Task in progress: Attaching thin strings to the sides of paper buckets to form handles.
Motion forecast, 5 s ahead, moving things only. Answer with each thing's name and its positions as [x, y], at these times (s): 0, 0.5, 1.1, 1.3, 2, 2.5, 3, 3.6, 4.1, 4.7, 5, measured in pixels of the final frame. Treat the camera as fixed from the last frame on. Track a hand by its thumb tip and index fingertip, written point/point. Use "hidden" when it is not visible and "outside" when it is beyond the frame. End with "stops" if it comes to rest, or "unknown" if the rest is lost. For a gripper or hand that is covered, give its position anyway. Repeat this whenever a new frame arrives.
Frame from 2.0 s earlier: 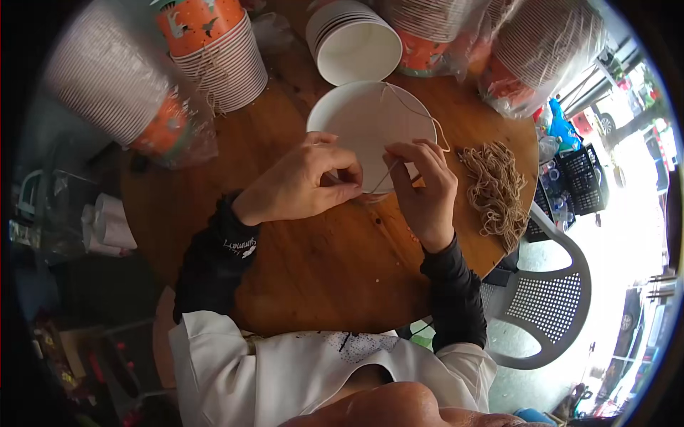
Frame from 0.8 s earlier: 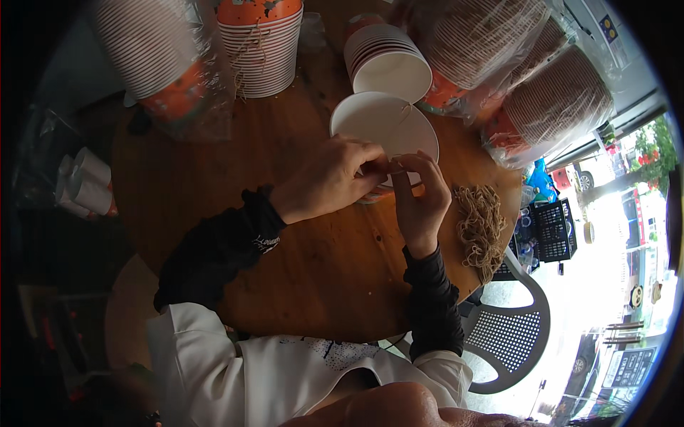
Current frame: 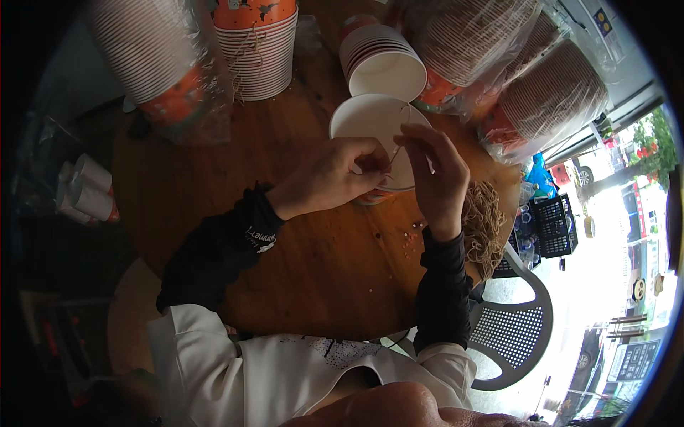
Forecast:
thin tan string: [398, 149] [392, 145] [387, 162] [397, 153] [392, 127] [386, 151] [391, 128] [390, 135] [390, 133] [396, 160] [394, 155]
left hand: [385, 175]/[385, 170] [385, 167]/[385, 162] [389, 166]/[388, 163] [390, 168]/[389, 164] [388, 165]/[400, 154] [383, 171]/[380, 161] [381, 164]/[385, 156] [381, 141]/[384, 149] [382, 139]/[384, 148] [380, 160]/[378, 158] [391, 179]/[390, 176]
right hand: [412, 146]/[413, 131] [402, 166]/[402, 157] [405, 164]/[407, 158] [407, 167]/[410, 157] [392, 171]/[390, 162] [397, 163]/[395, 155] [393, 167]/[394, 145] [410, 158]/[410, 149] [381, 167]/[365, 167] [410, 168]/[409, 161] [394, 163]/[393, 152]

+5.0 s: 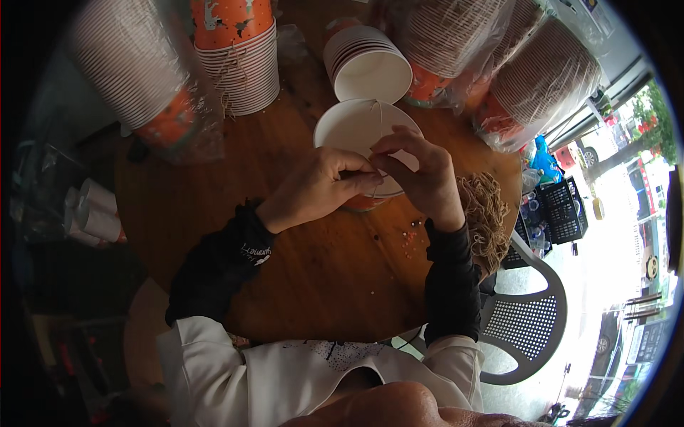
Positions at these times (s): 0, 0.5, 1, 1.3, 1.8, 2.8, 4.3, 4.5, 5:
orange patterned paper bucket: [368, 147] [368, 148] [371, 149] [371, 149] [380, 151] [379, 159] [366, 157] stops
thin tan string: [379, 155] [377, 168] [389, 165] [385, 164] [388, 149] [394, 159] [378, 157] [385, 158] [390, 157]
left hand: [378, 179]/[378, 177] [375, 177]/[374, 179] [374, 171]/[370, 168] [376, 166]/[376, 172] [389, 189]/[397, 184] [380, 173]/[382, 172] [375, 158]/[379, 174] [380, 174]/[384, 179] [357, 161]/[367, 158]
right hand: [381, 163]/[378, 152] [391, 178]/[390, 163] [413, 162]/[410, 161] [410, 163]/[412, 159] [397, 177]/[395, 168] [392, 175]/[399, 173] [386, 181]/[390, 175] [390, 178]/[396, 172] [397, 172]/[395, 169]

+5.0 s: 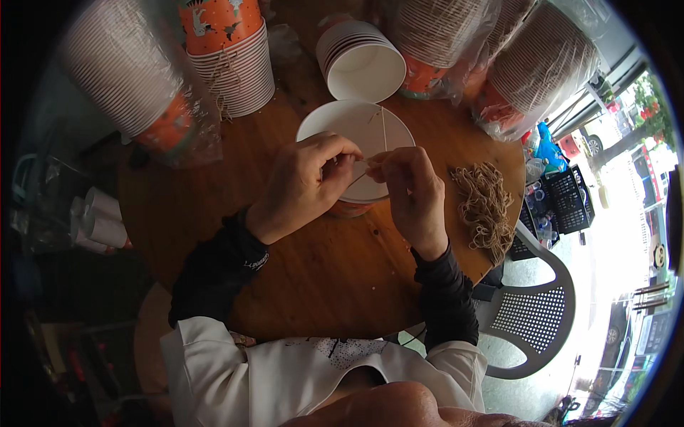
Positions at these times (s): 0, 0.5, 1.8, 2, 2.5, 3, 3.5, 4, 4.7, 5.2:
orange patterned paper bucket: [357, 153] [365, 154] [389, 168] [355, 149] outside [223, 0] [225, 10] [218, 13] stops
thin tan string: [383, 149] [394, 153] [413, 173] [414, 131] outside hidden hidden hidden hidden hidden
orange patterned paper bucket: [366, 72] [366, 72] [366, 72] [366, 72] [366, 72] [366, 72] [366, 72] [366, 72] [351, 78] [346, 86]
left hand: [350, 155]/[359, 152] [363, 189]/[366, 184] [369, 220]/[371, 214] [329, 178]/[327, 174] [194, 24]/[198, 24] [207, 29]/[211, 37] [210, 8]/outside [335, 69]/[324, 64] [318, 94]/[309, 86] [308, 100]/[301, 75]
right hand: [392, 165]/[389, 161] [405, 161]/[409, 150] [452, 133]/[451, 133] [426, 144]/[426, 140] [383, 184]/[377, 155] [371, 194]/[364, 178] [362, 194]/[355, 180] [369, 183]/[364, 170] [401, 157]/[402, 142] [448, 140]/[455, 126]

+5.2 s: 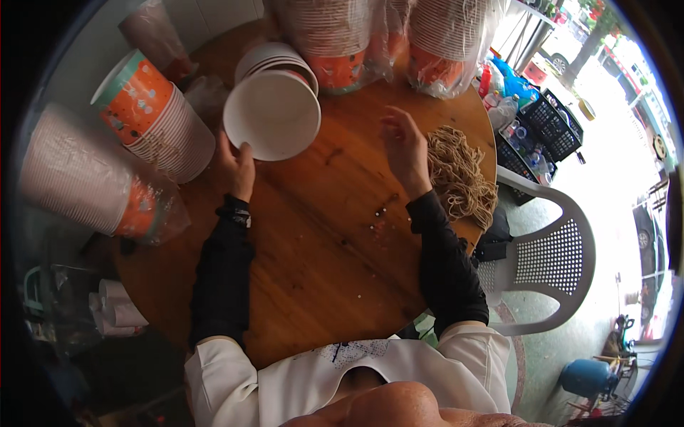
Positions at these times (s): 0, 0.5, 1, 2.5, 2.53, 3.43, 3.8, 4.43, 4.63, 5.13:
orange patterned paper bucket: [271, 114] [262, 136] [263, 132] [261, 136] [261, 136] [292, 144] [291, 144] [294, 144] [251, 145] [240, 165]
thin tan string: hidden hidden hidden [348, 172] [347, 171] [333, 167] [333, 168] [338, 168] [347, 149] [318, 180]
left hand: [244, 142]/[229, 122] [218, 143]/[219, 124] [257, 158]/[249, 146] [342, 175]/[340, 171] [340, 174]/[338, 170] [315, 175]/[322, 150] [316, 176]/[323, 153] [316, 174]/[319, 165] [274, 167]/[273, 156] [260, 184]/[257, 174]
right hand: [386, 124]/[388, 107] [431, 135]/[433, 131] [432, 167]/[432, 162] [353, 176]/[355, 173] [354, 175]/[356, 172] [341, 170]/[340, 164] [339, 171]/[340, 168] [349, 176]/[351, 164] [409, 144]/[413, 141] [343, 158]/[342, 141]

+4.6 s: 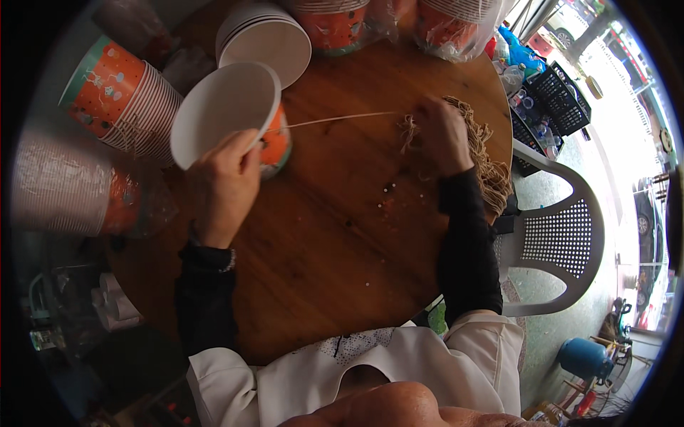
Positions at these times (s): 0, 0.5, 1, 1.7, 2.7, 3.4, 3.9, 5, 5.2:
orange patterned paper bucket: [234, 120] [223, 143] [244, 135] [261, 132] [247, 129] [255, 129] stops
thin tan string: [347, 117] [314, 156] [354, 138] [304, 161] [297, 171] [287, 170] [285, 165] [295, 158] [300, 160]
left hand: [260, 143]/[258, 131] [245, 165]/[241, 154] [259, 158]/[255, 162] [268, 127]/[274, 112] [265, 129]/[276, 128] [255, 131]/[258, 134] [241, 128]/[249, 116] [249, 134]/[249, 123] [247, 144]/[244, 138]
right hand: [418, 110]/[421, 107] [343, 128]/[340, 108] [302, 170]/[302, 161] [306, 136]/[293, 126] [289, 139]/[277, 125] [291, 130]/[292, 121] [297, 111]/[303, 102] [276, 118]/[288, 113] [281, 123]/[293, 118]

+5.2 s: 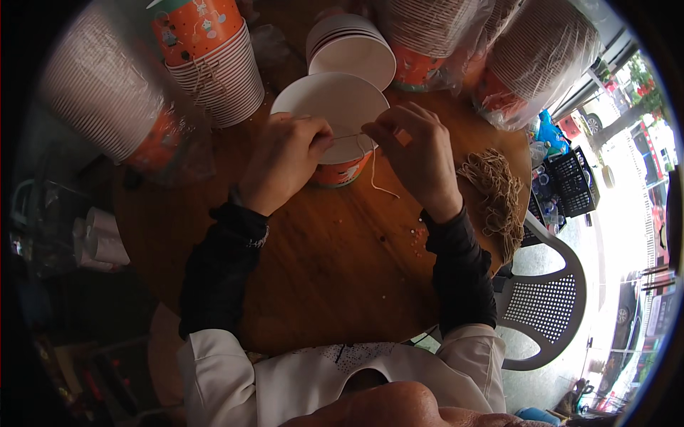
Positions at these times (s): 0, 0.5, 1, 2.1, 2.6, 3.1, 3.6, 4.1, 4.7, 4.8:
thin tan string: [374, 168] [372, 175] [366, 180] [366, 176] [366, 175] [367, 176] [364, 174] [361, 151] [369, 159] [369, 158]
left hand: [329, 136]/[328, 130] [342, 146]/[337, 143] [346, 140]/[343, 137] [347, 128]/[348, 126] [345, 126]/[347, 121] [343, 128]/[349, 127] [338, 119]/[350, 126] [343, 131]/[346, 127] [346, 155]/[350, 149] [347, 155]/[350, 148]
right hand: [373, 131]/[383, 130] [373, 128]/[384, 130] [372, 140]/[383, 142] [361, 137]/[363, 127] [364, 135]/[364, 125] [362, 137]/[364, 130] [356, 136]/[360, 124] [372, 129]/[367, 129] [380, 122]/[383, 113] [379, 122]/[381, 113]

